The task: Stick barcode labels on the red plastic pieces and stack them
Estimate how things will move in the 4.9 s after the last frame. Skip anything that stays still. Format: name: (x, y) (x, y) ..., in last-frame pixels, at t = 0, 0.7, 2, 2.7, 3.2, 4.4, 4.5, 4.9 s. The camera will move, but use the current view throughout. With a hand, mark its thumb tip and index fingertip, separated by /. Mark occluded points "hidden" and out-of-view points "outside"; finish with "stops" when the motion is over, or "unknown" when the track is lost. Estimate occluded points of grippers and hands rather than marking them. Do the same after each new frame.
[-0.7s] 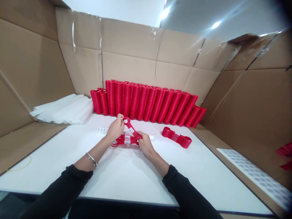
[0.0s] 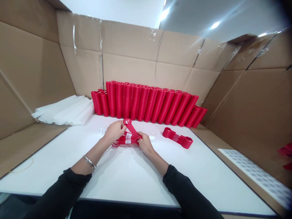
left hand: (124, 126)/(123, 128) (123, 131)/(124, 135) (133, 130)/(130, 130) (131, 123)/(129, 126) (133, 128)/(131, 132) (132, 129)/(131, 132) (133, 129)/(131, 131) (130, 125)/(125, 118)

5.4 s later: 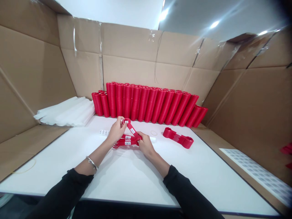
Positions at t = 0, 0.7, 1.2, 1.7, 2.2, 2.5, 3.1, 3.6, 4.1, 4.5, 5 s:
left hand: (126, 123)/(125, 121) (121, 133)/(124, 131) (122, 133)/(122, 135) (129, 131)/(126, 132) (130, 130)/(128, 133) (131, 131)/(128, 133) (126, 124)/(125, 121) (121, 129)/(120, 131) (119, 134)/(120, 136) (124, 130)/(123, 132) (131, 130)/(129, 132)

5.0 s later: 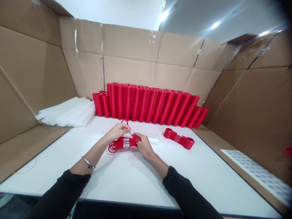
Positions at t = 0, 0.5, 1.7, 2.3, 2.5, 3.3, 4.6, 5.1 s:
left hand: (132, 130)/(129, 132) (132, 131)/(130, 133) (119, 130)/(120, 131) (121, 132)/(120, 134) (127, 131)/(124, 132) (130, 131)/(127, 134) (120, 126)/(121, 124) (116, 133)/(118, 133)

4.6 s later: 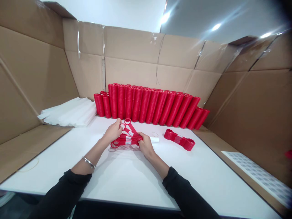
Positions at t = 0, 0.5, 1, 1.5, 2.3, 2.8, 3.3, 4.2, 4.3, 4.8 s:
bunch of red plastic ring-ended pieces: (128, 139) (126, 144) (126, 143) (125, 143) (126, 144) (127, 144) (138, 148) (141, 147) (141, 148) (144, 147)
left hand: (121, 127)/(122, 125) (117, 134)/(118, 134) (123, 131)/(121, 132) (129, 131)/(127, 133) (130, 131)/(128, 134) (133, 134)/(129, 121) (134, 135)/(135, 137) (136, 142)/(136, 146) (135, 143)/(136, 146) (142, 148)/(139, 150)
right hand: (140, 142)/(132, 135) (138, 144)/(129, 139) (138, 145)/(130, 140) (138, 144)/(131, 139) (138, 144)/(131, 140) (140, 145)/(131, 139) (153, 148)/(145, 142) (153, 147)/(148, 146) stops

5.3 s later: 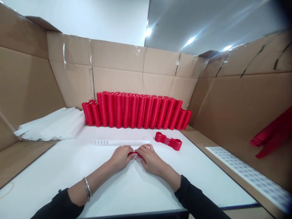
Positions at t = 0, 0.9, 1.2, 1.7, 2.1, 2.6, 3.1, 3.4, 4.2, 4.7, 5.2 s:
bunch of red plastic ring-ended pieces: (136, 155) (165, 132) (168, 134) (171, 132) (171, 132) (171, 132) (172, 133) (171, 134) stops
thin rubber band: (146, 139) (146, 139) (146, 139) (146, 139) (152, 140) (163, 141) (183, 137) (182, 140) (182, 147) (181, 145) (183, 147)
left hand: (135, 155)/(133, 159) (161, 136)/(164, 127) (163, 136)/(164, 130) (161, 117)/(161, 116) (154, 121)/(154, 121) (158, 121)/(158, 119) (168, 129)/(167, 132) stops
right hand: (144, 162)/(136, 156) (172, 137)/(176, 137) (177, 141)/(177, 140) (153, 136)/(154, 138) unknown

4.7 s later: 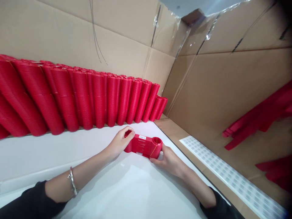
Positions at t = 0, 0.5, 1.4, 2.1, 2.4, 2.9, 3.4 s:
bunch of red plastic ring-ended pieces: (142, 139) (143, 141) (142, 140) (143, 138) (142, 136) (147, 142) (182, 102)
stack of red plastic pieces: (141, 148) (141, 150) (141, 150) (144, 148) (144, 148) (147, 153) (179, 110)
thin rubber band: (155, 148) (158, 151) (155, 153) (159, 148) (155, 142) (162, 146) (194, 109)
left hand: (135, 131)/(135, 136) (136, 133)/(136, 137) (134, 132)/(134, 136) (134, 133)/(134, 136) (132, 132)/(132, 137) (135, 138)/(136, 141) (144, 153)/(145, 142)
right hand: (153, 159)/(150, 145) (160, 163)/(153, 158) (156, 168)/(153, 150) (158, 163)/(153, 145) (162, 158)/(158, 145) (157, 154)/(156, 144) (186, 109)/(186, 107)

